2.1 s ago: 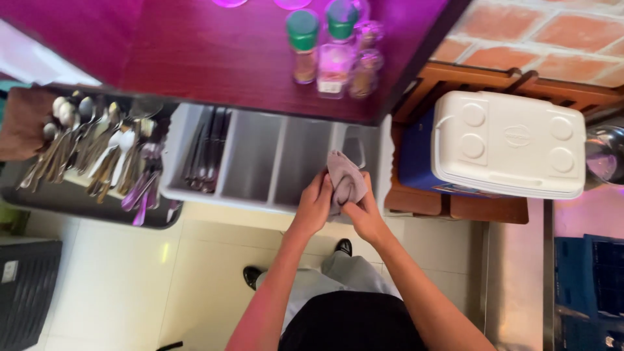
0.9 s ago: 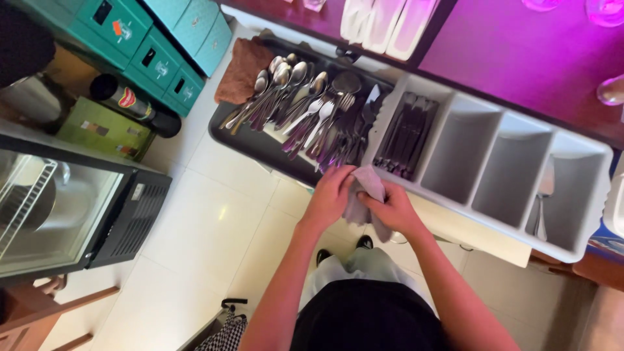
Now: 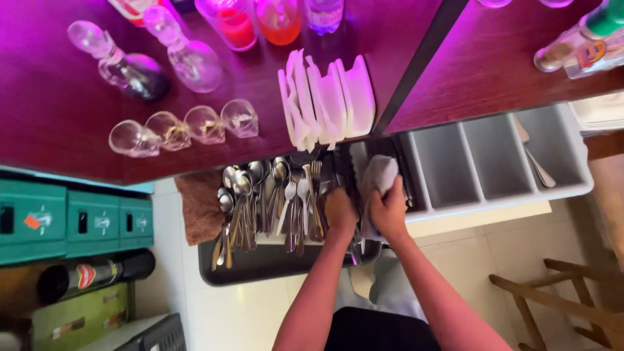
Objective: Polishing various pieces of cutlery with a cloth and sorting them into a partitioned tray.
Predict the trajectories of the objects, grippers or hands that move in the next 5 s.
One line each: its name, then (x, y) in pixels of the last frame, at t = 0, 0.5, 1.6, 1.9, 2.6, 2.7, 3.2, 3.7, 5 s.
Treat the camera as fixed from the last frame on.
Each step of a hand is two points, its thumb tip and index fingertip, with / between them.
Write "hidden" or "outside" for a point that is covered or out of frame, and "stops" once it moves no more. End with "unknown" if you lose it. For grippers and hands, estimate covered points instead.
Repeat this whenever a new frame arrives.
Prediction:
grey polishing cloth: (377, 183) (374, 176) (411, 199) (473, 215) outside outside outside outside outside
steel cake server: hidden hidden (372, 199) (439, 222) outside outside outside outside outside
left hand: (352, 191)/(349, 193) (354, 190)/(344, 193) (364, 222)/(357, 227) (437, 239)/(428, 242) outside outside outside outside outside
right hand: (375, 189)/(384, 181) (369, 190)/(380, 182) (424, 204)/(412, 195) (470, 218)/(489, 201) outside outside outside outside outside

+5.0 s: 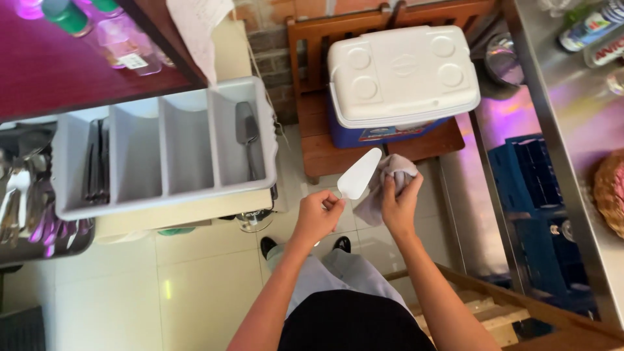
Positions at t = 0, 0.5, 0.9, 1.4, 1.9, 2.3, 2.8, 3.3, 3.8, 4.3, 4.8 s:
grey polishing cloth: (388, 183) (348, 192) (301, 183) (269, 173) (269, 169) (274, 172) (286, 153) (282, 178) (152, 204) (94, 199) (88, 200)
steel cake server: (354, 180) (320, 179) (269, 164) (247, 152) (254, 143) (252, 135) (240, 133) stops
left hand: (344, 203)/(339, 210) (313, 210)/(314, 210) (266, 195)/(268, 194) (250, 174)/(253, 173) (260, 160)/(262, 161) (265, 164)/(260, 158) (286, 160)/(281, 153) (267, 176)/(271, 168) (123, 203)/(121, 188) (66, 219)/(63, 212) (77, 213)/(77, 212)
right hand: (390, 178)/(405, 168) (346, 183)/(362, 168) (297, 175)/(315, 157) (265, 164)/(281, 148) (260, 161)/(277, 144) (265, 163)/(281, 150) (289, 183)/(294, 150) (293, 183)/(298, 159) (159, 196)/(161, 184) (97, 193)/(104, 187) (87, 192)/(100, 180)

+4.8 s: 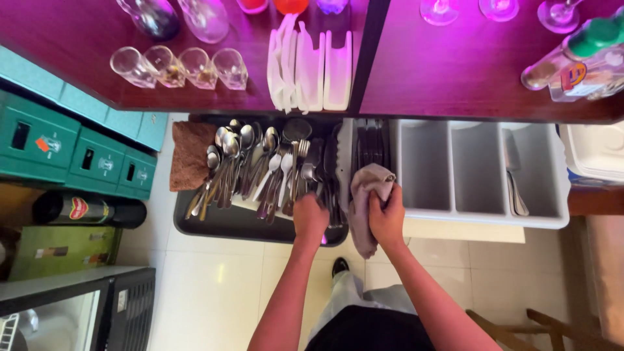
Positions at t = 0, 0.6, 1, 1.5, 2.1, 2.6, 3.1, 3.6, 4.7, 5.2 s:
grey polishing cloth: (368, 200) (371, 198) (461, 210) outside outside outside outside outside outside outside
pointed steel cake server: (314, 187) (323, 190) (442, 207) outside outside outside outside outside outside outside
left hand: (320, 207)/(318, 205) (308, 225)/(301, 227) (430, 219)/(421, 224) outside outside outside (620, 247)/(609, 247) outside outside outside/(623, 264)
right hand: (374, 192)/(383, 183) (384, 186)/(387, 179) (456, 214)/(480, 204) outside outside outside outside outside outside outside

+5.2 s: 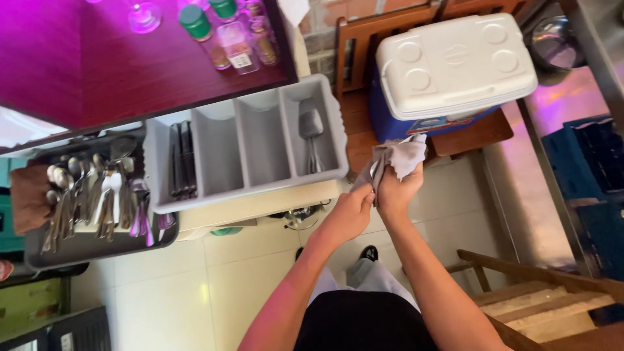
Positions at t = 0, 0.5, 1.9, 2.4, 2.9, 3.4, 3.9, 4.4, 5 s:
grey polishing cloth: (398, 159) (395, 164) (388, 162) (345, 165) (341, 171) (347, 143) (342, 135) (287, 143) (167, 180)
pointed steel cake server: (374, 177) (342, 165) (350, 186) (299, 164) (307, 153) (318, 127) (316, 126) (301, 116) (301, 116)
left hand: (372, 195)/(370, 197) (329, 191)/(327, 196) (343, 193)/(343, 192) (274, 185)/(275, 182) (301, 183)/(305, 181) (325, 149)/(324, 148) (324, 148)/(320, 142) (270, 152)/(270, 144) (152, 201)/(136, 195)
right hand: (390, 159)/(395, 149) (396, 158)/(400, 142) (378, 163)/(401, 151) (343, 165)/(342, 158) (351, 168)/(356, 149) (350, 142)/(351, 123) (340, 137)/(343, 123) (283, 147)/(282, 131) (168, 181)/(171, 162)

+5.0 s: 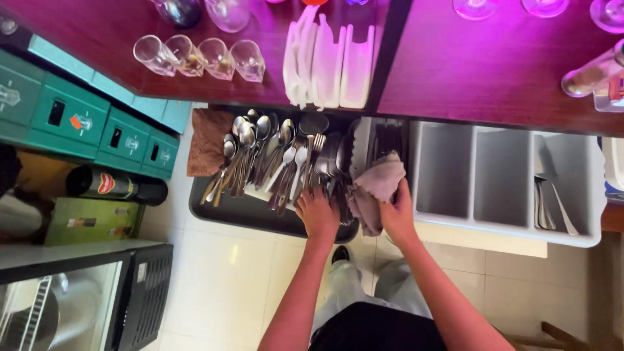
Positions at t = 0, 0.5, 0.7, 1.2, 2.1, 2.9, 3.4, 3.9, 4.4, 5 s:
grey polishing cloth: (375, 187) (361, 183) (346, 182) (338, 170) (623, 282) outside outside outside outside outside
bunch of steel cake servers: (329, 166) (325, 180) (316, 176) (303, 163) (554, 288) outside outside outside outside outside
left hand: (333, 197)/(319, 186) (325, 200)/(324, 195) (316, 199)/(313, 188) (299, 206)/(292, 200) (549, 308)/(536, 291) outside outside outside outside outside
right hand: (379, 189)/(386, 169) (365, 184)/(374, 172) (352, 185)/(361, 169) (347, 173)/(348, 157) (618, 290)/outside outside outside outside outside outside

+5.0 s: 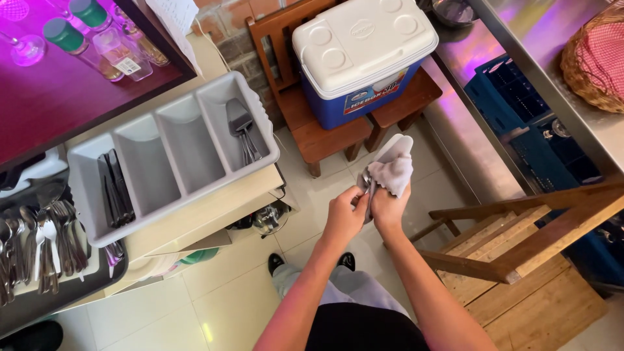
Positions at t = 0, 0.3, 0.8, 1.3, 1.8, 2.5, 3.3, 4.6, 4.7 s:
grey polishing cloth: (390, 175) (378, 169) (344, 160) (288, 135) (282, 134) (276, 133) (271, 122) (216, 146) (214, 139)
bunch of steel cake servers: (378, 166) (371, 156) (327, 145) (248, 126) (233, 121) (245, 126) (242, 120) (211, 113) (211, 113)
steel fork: hidden hidden hidden (256, 158) (251, 143) (260, 125) hidden (188, 178) (174, 176)
left hand: (366, 194)/(364, 197) (357, 188)/(355, 192) (322, 178)/(318, 184) (248, 159)/(251, 165) (249, 151)/(255, 156) (267, 147)/(264, 145) (264, 145)/(258, 140) (174, 183)/(181, 188) (154, 188)/(162, 191)
right hand: (383, 175)/(388, 164) (376, 172)/(380, 157) (341, 162)/(338, 152) (280, 144)/(277, 129) (287, 129)/(285, 124) (275, 130)/(274, 116) (268, 119)/(269, 110) (208, 134)/(207, 129) (206, 130)/(207, 118)

